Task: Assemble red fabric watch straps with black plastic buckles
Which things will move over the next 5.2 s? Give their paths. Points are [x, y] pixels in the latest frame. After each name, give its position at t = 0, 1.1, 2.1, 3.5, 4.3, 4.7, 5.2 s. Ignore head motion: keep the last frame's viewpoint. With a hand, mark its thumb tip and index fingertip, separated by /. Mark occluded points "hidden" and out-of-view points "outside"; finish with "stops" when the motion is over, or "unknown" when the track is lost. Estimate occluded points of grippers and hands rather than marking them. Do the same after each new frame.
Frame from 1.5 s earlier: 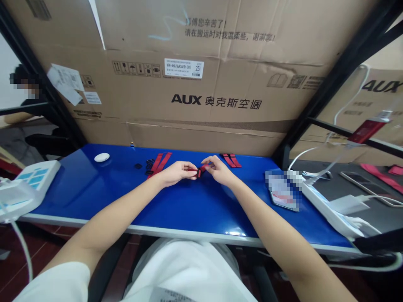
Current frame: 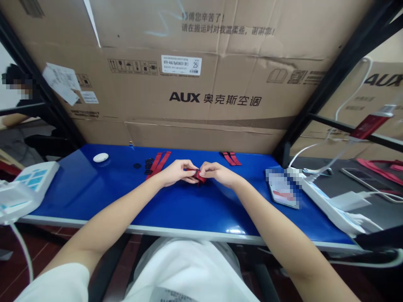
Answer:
red fabric strap with black buckle: [199, 176] [194, 169] [201, 168] [193, 166] [193, 166] [193, 166] [198, 162]
red fabric strap: [161, 164] [161, 164] [161, 164] [161, 164] [161, 164] [161, 164] [167, 157]
left hand: [199, 173]/[196, 171] [201, 174]/[201, 166] [198, 167]/[194, 165] [193, 174]/[195, 166] [192, 174]/[188, 163] [192, 174]/[188, 163] [181, 169]/[171, 161]
right hand: [201, 175]/[202, 178] [200, 169]/[203, 171] [204, 173]/[198, 165] [199, 173]/[201, 163] unknown

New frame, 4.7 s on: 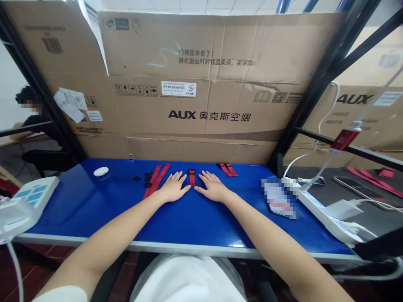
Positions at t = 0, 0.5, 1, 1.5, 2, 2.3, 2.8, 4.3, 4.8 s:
red fabric strap with black buckle: [192, 178] [196, 175] [228, 172] stops
red fabric strap: [159, 179] [167, 170] [200, 186] [200, 186] [207, 188] [195, 183] [189, 183] [192, 184] [194, 186]
black plastic buckle: [147, 183] [147, 183] [147, 183] [147, 183] [150, 181] [187, 178] [187, 181] [194, 182] [191, 184]
left hand: [191, 186]/[187, 176] [180, 182]/[171, 173] [192, 186]/[200, 179] [149, 175]/[142, 177] [162, 179]/[157, 176] [187, 179]/[188, 174] [191, 187]/[189, 180] [193, 188]/[193, 180] [190, 186]/[192, 181]

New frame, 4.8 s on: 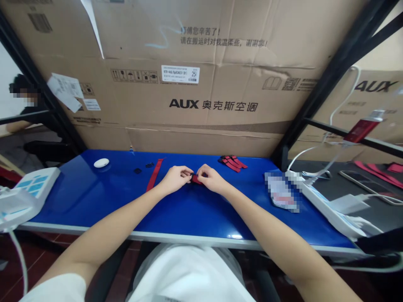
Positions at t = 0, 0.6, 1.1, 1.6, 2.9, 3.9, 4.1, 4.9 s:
red fabric strap: [196, 179] [196, 178] [197, 176] [190, 171] [191, 171] [192, 171] [193, 173] [195, 170]
black plastic buckle: [193, 176] [192, 177] [194, 176] [177, 170] [194, 172] [196, 173] [198, 177] [205, 171]
left hand: [192, 178]/[194, 174] [193, 176]/[196, 174] [195, 178]/[195, 173] [176, 170]/[176, 168] [195, 168]/[191, 166] [196, 173]/[194, 167] [196, 178]/[197, 170] [197, 177]/[194, 168]
right hand: [198, 177]/[201, 180] [198, 177]/[200, 179] [197, 173]/[197, 172] [207, 175]/[208, 173] [191, 177]/[193, 181] [196, 173]/[197, 175] [198, 176]/[198, 177] [196, 178]/[195, 169]

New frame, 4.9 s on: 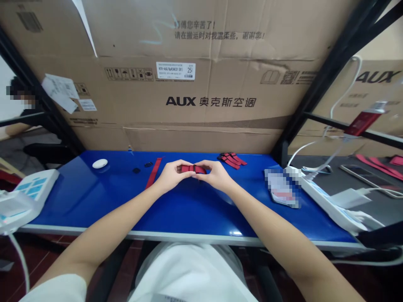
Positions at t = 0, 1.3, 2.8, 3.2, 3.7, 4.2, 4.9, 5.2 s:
red fabric strap: [193, 169] [195, 173] [190, 170] [190, 170] [190, 170] [205, 160] [221, 160] [221, 160]
red fabric strap: [154, 173] [154, 173] [154, 173] [154, 173] [154, 173] [159, 169] [190, 179] [198, 174]
black plastic buckle: [203, 169] [207, 172] [190, 162] [190, 162] [190, 162] [200, 156] [216, 155] [216, 155]
left hand: [194, 175]/[192, 166] [189, 172]/[185, 170] [188, 179]/[185, 168] [189, 179]/[185, 168] [187, 179]/[182, 168] [183, 177]/[175, 167] [183, 171]/[189, 168] [153, 163]/[147, 159]

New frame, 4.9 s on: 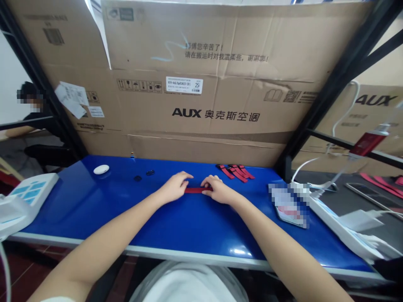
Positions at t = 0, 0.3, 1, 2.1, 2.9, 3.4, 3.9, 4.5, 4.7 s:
red fabric strap: [195, 190] [203, 187] [201, 189] [201, 190] [205, 180] [200, 190] [202, 189] [200, 186] [195, 185]
black plastic slider loop: [150, 173] [158, 174] [181, 179] [195, 188] hidden hidden hidden hidden hidden
black plastic buckle: [138, 178] [138, 178] [138, 178] [138, 178] [165, 182] [185, 184] [192, 187] [198, 183] [198, 183]
left hand: [186, 182]/[193, 178] [156, 171]/[150, 167] [188, 185]/[185, 179] [195, 189]/[195, 184] [147, 178]/[142, 173] [188, 182]/[184, 176] [196, 182]/[194, 180] [196, 187]/[196, 179] [199, 190]/[199, 184]
right hand: [205, 192]/[202, 188] [215, 188]/[214, 188] [199, 189]/[199, 190] [201, 188]/[201, 189] [205, 179]/[207, 181] [200, 187]/[201, 189] [202, 187]/[203, 189] [202, 182]/[200, 179] [198, 183]/[197, 183]

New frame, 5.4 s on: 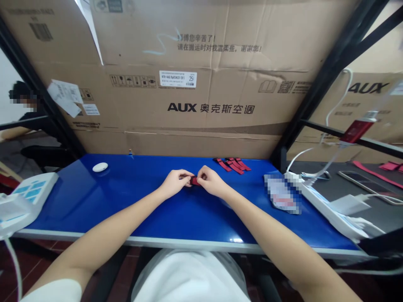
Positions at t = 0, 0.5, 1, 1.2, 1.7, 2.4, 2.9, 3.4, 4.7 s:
black plastic buckle: [192, 180] [193, 180] [178, 175] [185, 174] hidden hidden hidden [201, 175] [195, 172]
left hand: [193, 179]/[194, 176] [193, 180]/[192, 176] [176, 173]/[177, 173] [185, 170]/[184, 172] [193, 175]/[193, 173] [196, 179]/[197, 175] [196, 180]/[195, 173] [193, 177]/[188, 171] [191, 187]/[195, 183]
right hand: [198, 179]/[200, 180] [202, 176]/[198, 170] [205, 175]/[205, 171] [198, 176]/[197, 174] [194, 180]/[196, 185] [194, 178]/[196, 182] [195, 176]/[197, 178] [193, 179]/[192, 172] [199, 179]/[200, 169]

